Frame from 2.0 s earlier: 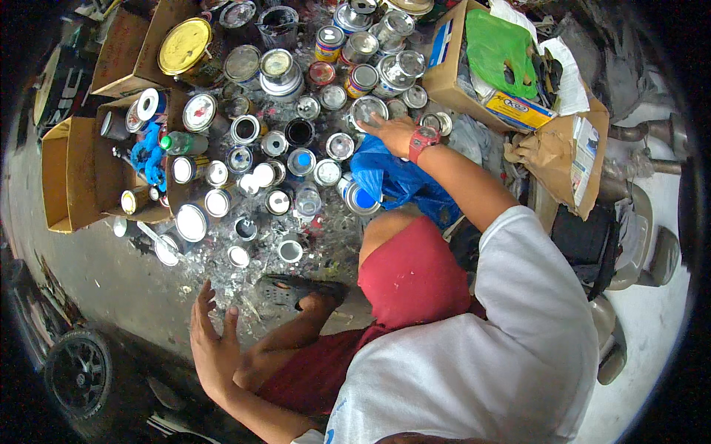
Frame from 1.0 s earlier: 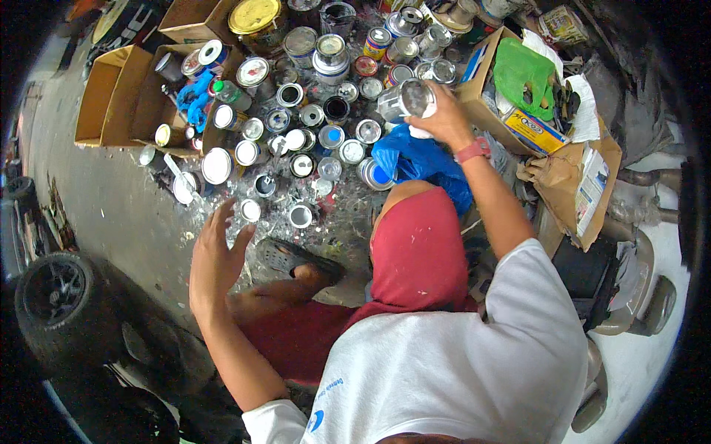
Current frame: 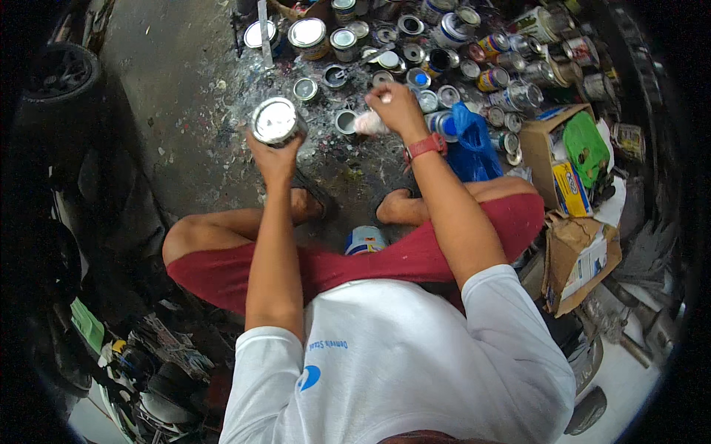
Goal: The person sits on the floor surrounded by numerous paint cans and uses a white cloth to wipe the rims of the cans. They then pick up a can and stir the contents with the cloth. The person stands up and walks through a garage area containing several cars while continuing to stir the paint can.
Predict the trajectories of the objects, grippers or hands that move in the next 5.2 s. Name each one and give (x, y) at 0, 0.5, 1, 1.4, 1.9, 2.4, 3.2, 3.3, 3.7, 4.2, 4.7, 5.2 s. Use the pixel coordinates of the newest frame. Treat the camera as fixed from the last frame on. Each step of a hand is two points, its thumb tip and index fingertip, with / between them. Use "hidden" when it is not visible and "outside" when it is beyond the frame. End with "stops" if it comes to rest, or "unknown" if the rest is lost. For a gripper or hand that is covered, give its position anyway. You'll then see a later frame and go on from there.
large silver paint can: (277, 122) (299, 139) (304, 126) (319, 94) (323, 92) (315, 94) (309, 96) (306, 96) (294, 124) (305, 133) (307, 133) (310, 123)
white cloth: (370, 122) (343, 112) (347, 101) hidden hidden hidden (351, 97) (354, 94) (354, 102) (346, 113) (398, 51) (530, 51)
can of dark gray paint with stir stick: (336, 77) (336, 77) (342, 76) (339, 67) (323, 70) (306, 68) (325, 65) (332, 61) (350, 74) (343, 83) (343, 77) (343, 77)
left hand: (302, 133)/(259, 117) (319, 144)/(278, 140) (323, 133)/(281, 125) (335, 109)/(292, 90) (345, 105)/(297, 86) (338, 106)/(288, 89) (334, 106)/(281, 93) (332, 106)/(279, 93) (321, 127)/(273, 122) (323, 143)/(284, 131) (314, 158)/(282, 140) (329, 146)/(313, 124)
right hand: (366, 97)/(374, 93) (335, 98)/(352, 65) (341, 91)/(345, 60) (359, 85)/(339, 47) (350, 85)/(314, 44) (336, 78)/(299, 39) (336, 83)/(322, 39) (340, 81)/(333, 38) (347, 89)/(357, 59) (340, 101)/(353, 67) (389, 29)/outside (534, 9)/(544, 5)

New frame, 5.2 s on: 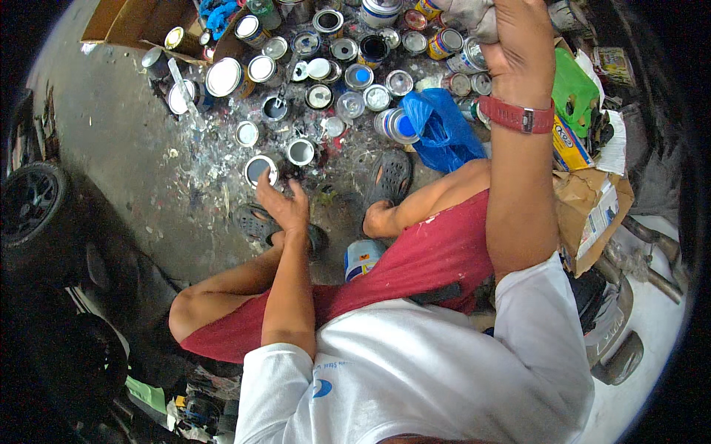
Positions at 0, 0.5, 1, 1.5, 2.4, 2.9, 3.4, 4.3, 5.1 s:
white cloth: (471, 17) (480, 21) (451, 20) (440, 31) hidden hidden hidden hidden (471, 5)
small open can of light gray paint: (300, 152) (300, 152) (257, 176) (236, 201) (242, 190) hidden hidden (266, 162) (309, 133)
left hand: (291, 184)/(267, 170) (317, 160)/(282, 132) (274, 181)/(219, 161) (250, 210)/(203, 177) (250, 204)/(216, 158) (249, 205)/(216, 157) (247, 202)/(213, 154) (279, 174)/(226, 146) (295, 139)/(251, 128)

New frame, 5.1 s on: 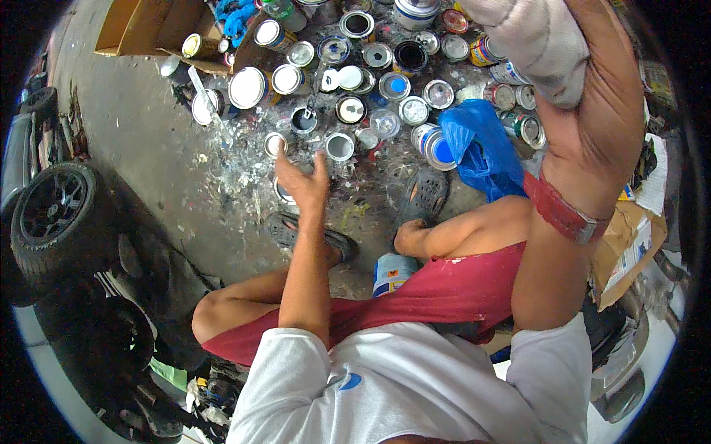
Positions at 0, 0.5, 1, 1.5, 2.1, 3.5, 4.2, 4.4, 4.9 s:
white cloth: (535, 44) (526, 45) (322, 110) (317, 120) (341, 124) (198, 201) (193, 214) (188, 215) (187, 213)
small silver can of green paint: (274, 144) (275, 141) (230, 159) (197, 186) (205, 171) (156, 228) (151, 234) (150, 236) (156, 238)
small round silver lid: (274, 143) (275, 140) (225, 160) (196, 187) (204, 170) (155, 228) (151, 233) (150, 235) (155, 238)
thin metal prying tool: hidden hidden hidden hidden (349, 89) (166, 204) (162, 221) (157, 218) (156, 218)
left hand: (325, 152)/(278, 142) (290, 147)/(269, 130) (237, 171)/(218, 145) (208, 197)/(183, 169) (214, 181)/(188, 154) (167, 234)/(144, 220) (163, 238)/(138, 226) (162, 242)/(137, 230) (168, 246)/(144, 231)

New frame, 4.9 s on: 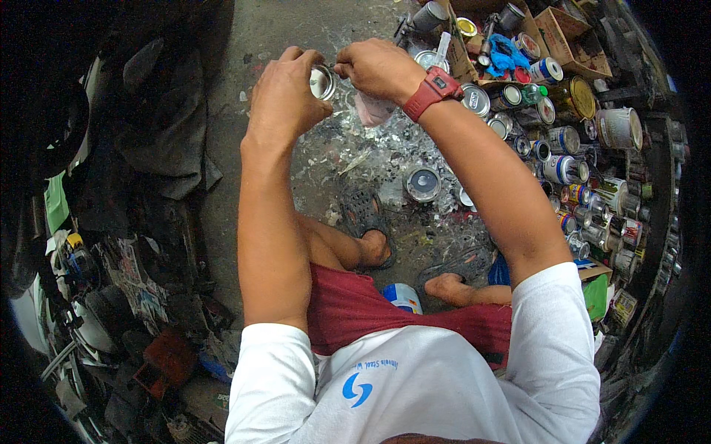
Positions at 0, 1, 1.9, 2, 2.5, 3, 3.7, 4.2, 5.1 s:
white cloth: (373, 109) (462, 92) (502, 156) (505, 163) (476, 190) (485, 204) (482, 204) (463, 230) (458, 229)
small silver can of green paint: (321, 83) (327, 81) (416, 93) (427, 95) (492, 144) (504, 164) (492, 163) (462, 193) (451, 189)
small round silver lid: (321, 82) (327, 79) (416, 93) (426, 95) (491, 141) (506, 160) (512, 142) (521, 128) (514, 123)
thin metal prying tool: (333, 70) hidden (533, 147) hidden hidden hidden hidden hidden hidden
left hand: (319, 104)/(318, 62) (324, 99)/(328, 56) (410, 110)/(418, 74) (420, 114)/(427, 77) (481, 164)/(487, 129) (493, 167)/(497, 155) (494, 152)/(495, 137) (507, 135)/(501, 114) (499, 130)/(486, 106)
right hand: (338, 70)/(341, 66) (481, 52)/(469, 55) (527, 145)/(528, 146) (530, 150)/(535, 151) (475, 158)/(504, 132) (487, 179)/(516, 154) (479, 180)/(508, 151) (458, 211)/(474, 181) (452, 208)/(461, 180)

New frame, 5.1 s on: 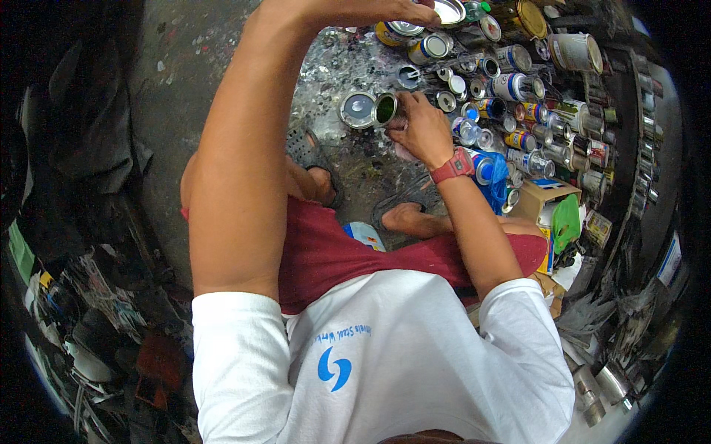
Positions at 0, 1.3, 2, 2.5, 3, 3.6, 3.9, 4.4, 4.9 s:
small round silver lid: (448, 11) (443, 10) (444, 15) (441, 14) (443, 16) (442, 16) (441, 15) (439, 18) (435, 19)

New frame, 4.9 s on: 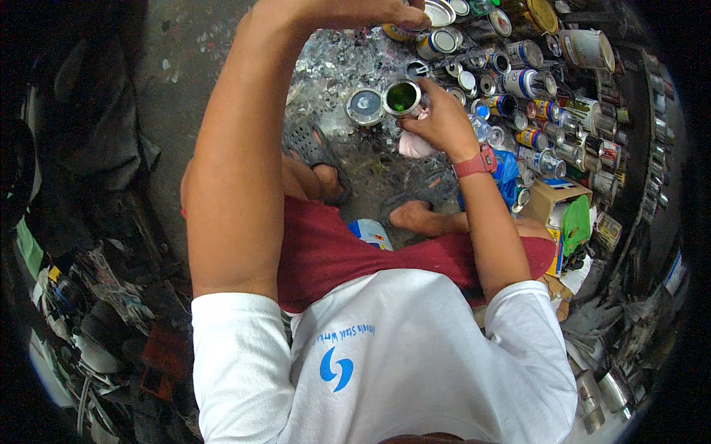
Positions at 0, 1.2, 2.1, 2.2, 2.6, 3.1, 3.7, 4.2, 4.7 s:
white cloth: (416, 143) (395, 92) (439, 114) (470, 118) (473, 112) (426, 117) (399, 121) (381, 101) (369, 104)
small silver can of green paint: (404, 99) (406, 44) (385, 38) (379, 44) (371, 52) stops
small round silver lid: (438, 12) (402, 41) (384, 38) (378, 43) (371, 51) stops
left hand: (423, 21)/outside (393, 57)/(410, 38) (369, 54)/(391, 22) (367, 58)/(385, 27) (367, 68)/(371, 30) (418, 114)/(411, 95) (367, 133)/(329, 98) (378, 127)/(345, 96) (379, 129)/(341, 97)
right hand: (403, 121)/(412, 82) (385, 63)/(412, 33) (459, 88)/(448, 92) (491, 103)/(474, 101) (489, 112)/(482, 102) (424, 117)/(428, 99) (402, 121)/(401, 113) (379, 102)/(383, 96) (366, 104)/(371, 96)

